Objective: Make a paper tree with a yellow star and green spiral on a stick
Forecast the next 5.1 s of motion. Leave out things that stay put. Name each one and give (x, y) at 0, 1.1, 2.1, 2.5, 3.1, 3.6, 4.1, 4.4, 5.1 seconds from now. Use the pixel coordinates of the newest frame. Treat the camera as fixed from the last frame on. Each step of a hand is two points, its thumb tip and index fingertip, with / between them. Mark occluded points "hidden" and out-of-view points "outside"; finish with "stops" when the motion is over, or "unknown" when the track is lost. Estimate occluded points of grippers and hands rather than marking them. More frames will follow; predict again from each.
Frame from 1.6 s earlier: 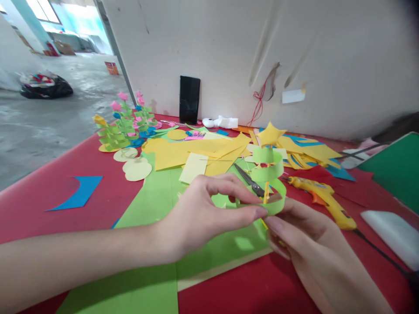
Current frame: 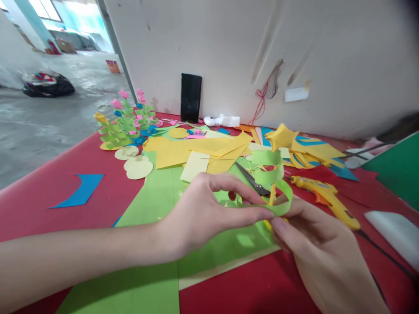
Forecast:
green spiral paper tree with yellow star on a stick: (272, 174) (276, 175) (267, 176) (267, 178) (269, 186) (265, 187) (265, 187) (264, 187) (272, 173)
left hand: (276, 215)/(266, 212) (279, 209)/(258, 209) (267, 204)/(260, 202) (264, 204)/(258, 206) (265, 213)/(256, 211) (264, 213)/(252, 210) (265, 211)/(253, 210) (266, 212)/(255, 211) (222, 157)/(229, 169)
right hand: (268, 218)/(270, 225) (265, 219)/(274, 231) (264, 222)/(270, 230) (260, 222)/(261, 221) (257, 224)/(256, 234) (254, 211)/(252, 221) (253, 220)/(256, 235) (254, 223)/(255, 237) (264, 207)/(264, 214)

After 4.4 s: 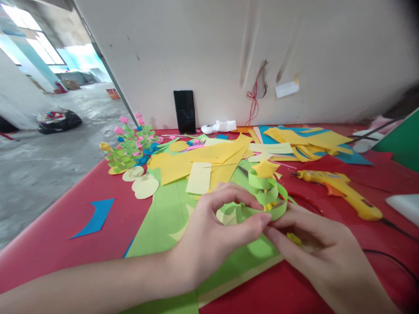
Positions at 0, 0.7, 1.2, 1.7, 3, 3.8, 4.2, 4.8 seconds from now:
green spiral paper tree with yellow star on a stick: (267, 190) (272, 175) (281, 176) (257, 182) (246, 249) (244, 255) stops
left hand: (271, 216)/(261, 216) (221, 167)/(230, 177) (234, 177)/(234, 167) (219, 137)/(227, 126) (257, 224)/(245, 238) (261, 237)/(247, 243) (267, 245)/(251, 249) (269, 240)/(254, 245)
right hand: (264, 229)/(266, 243) (271, 211)/(271, 218) (272, 210)/(269, 212) (278, 205)/(277, 211) unknown

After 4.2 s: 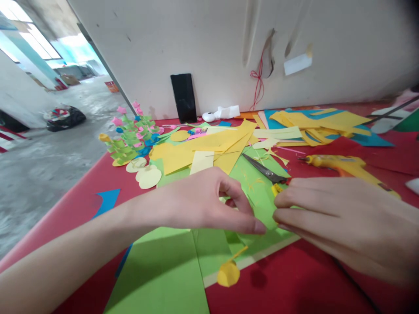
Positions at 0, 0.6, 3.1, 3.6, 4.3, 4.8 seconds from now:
green spiral paper tree with yellow star on a stick: (246, 239) (246, 239) (277, 182) (301, 125) (315, 103) (307, 138)
left hand: (272, 231)/(255, 235) (275, 226)/(258, 231) (221, 143)/(217, 156) (235, 166)/(229, 178) (222, 150)/(223, 157) (254, 165)/(256, 166)
right hand: (300, 217)/(283, 228) (297, 218)/(282, 227) (323, 186)/(315, 194) (329, 150)/(326, 146) (326, 147)/(323, 150) (285, 178)/(288, 177)

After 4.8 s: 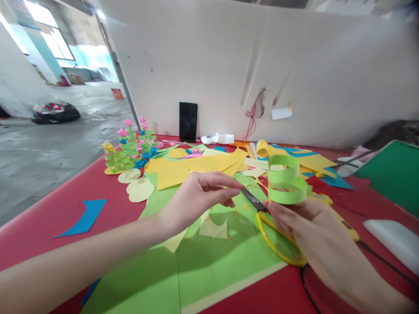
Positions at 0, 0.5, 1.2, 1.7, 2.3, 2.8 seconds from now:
green spiral paper tree with yellow star on a stick: (283, 177) (264, 199) (267, 199) (253, 203) (255, 210) (256, 210)
left hand: (243, 192)/(244, 194) (256, 220)/(265, 211) (258, 225)/(260, 223) (251, 223)/(254, 217) (253, 227)/(250, 222) (257, 232)/(253, 224)
right hand: (266, 207)/(269, 207) (258, 228)/(262, 218) (267, 235)/(261, 229) (244, 236)/(255, 234) (247, 237)/(254, 236) (248, 236)/(255, 247)

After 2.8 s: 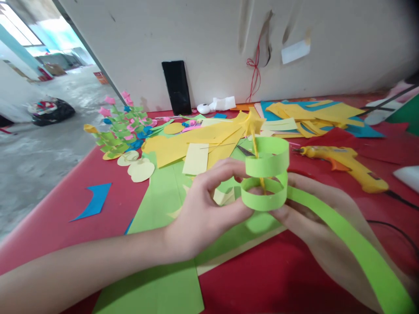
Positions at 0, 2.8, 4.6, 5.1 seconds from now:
green spiral paper tree with yellow star on a stick: (264, 171) (294, 151) hidden (320, 132)
left hand: (267, 195)/(262, 186) (269, 184)/(277, 180) (273, 190)/(269, 169) (264, 178)/(274, 184)
right hand: (257, 200)/(265, 210) (275, 192)/(272, 175) unknown

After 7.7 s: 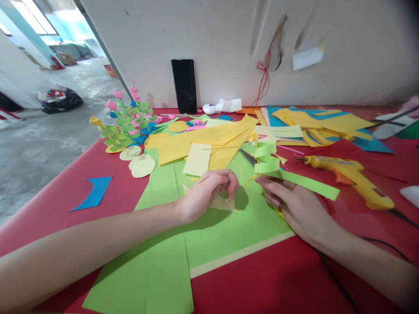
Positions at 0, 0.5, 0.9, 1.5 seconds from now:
green spiral paper tree with yellow star on a stick: (266, 158) (280, 150) (292, 144) (307, 132)
left hand: (231, 177)/(231, 193) (237, 187)/(241, 194) (253, 198)/(252, 197) (247, 169)/(228, 194)
right hand: (260, 179)/(261, 190) (270, 173)/(286, 195) (276, 172)/(294, 191) (288, 167)/(311, 185)

